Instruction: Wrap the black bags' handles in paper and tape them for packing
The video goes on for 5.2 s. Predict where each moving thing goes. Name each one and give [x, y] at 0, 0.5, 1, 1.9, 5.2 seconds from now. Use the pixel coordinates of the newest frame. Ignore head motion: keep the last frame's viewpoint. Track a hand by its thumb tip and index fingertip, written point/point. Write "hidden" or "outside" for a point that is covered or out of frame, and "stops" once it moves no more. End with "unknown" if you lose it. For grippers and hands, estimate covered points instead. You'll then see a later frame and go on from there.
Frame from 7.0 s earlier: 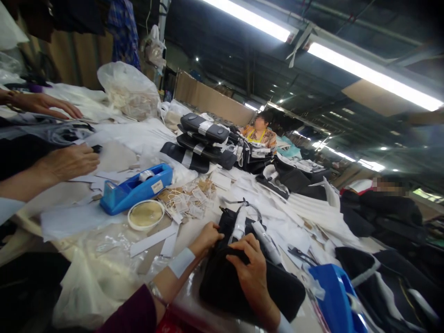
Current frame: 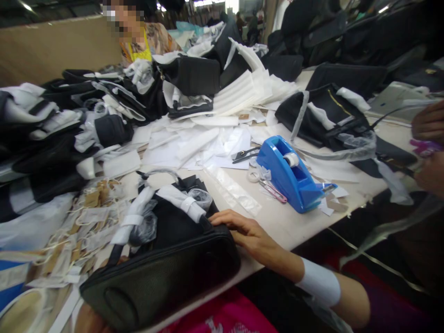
black handbag with wrapped handles: [161, 259] [138, 290] [128, 293] [136, 275] hidden
right hand: [228, 232]/[213, 228] [223, 263]/[226, 226] [211, 261]/[220, 228] [206, 245]/[217, 229] [303, 210]/[288, 170]

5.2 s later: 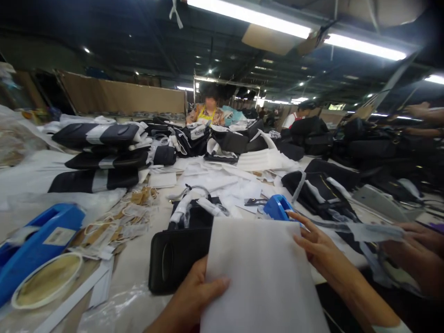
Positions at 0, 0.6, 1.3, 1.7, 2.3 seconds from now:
white foam wrapping sheet: [262, 282] [286, 281] [244, 212] [260, 185] [265, 218]
left hand: [232, 279]/[235, 264] [266, 252]/[264, 232] [229, 214]/[229, 198] [224, 190]/[232, 189] [219, 209]/[224, 209]
right hand: [293, 230]/[288, 213] [278, 246]/[271, 225] [257, 241]/[241, 218] [258, 188]/[249, 167] [255, 205]/[247, 186]

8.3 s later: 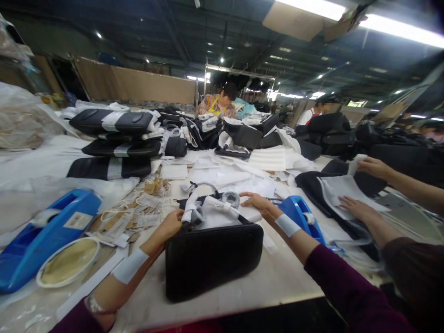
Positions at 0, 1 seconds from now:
right hand: [242, 206]/[239, 196] [237, 215]/[232, 203]

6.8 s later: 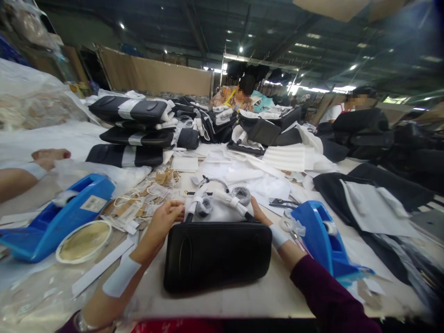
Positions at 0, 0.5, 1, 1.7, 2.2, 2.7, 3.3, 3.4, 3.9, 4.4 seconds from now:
black handbag with wrapped handles: [219, 240] [219, 244] [216, 246] [215, 245] [216, 245] [212, 248] [212, 247] [212, 247] [215, 246] [215, 243]
left hand: [186, 207]/[185, 206] [192, 234]/[196, 231] [189, 237]/[192, 235] [193, 239]/[195, 234] [191, 242]/[186, 247] [180, 236]/[187, 222] [194, 235]/[188, 230] [194, 235]/[187, 230] [193, 238]/[189, 237] [193, 228]/[187, 227]

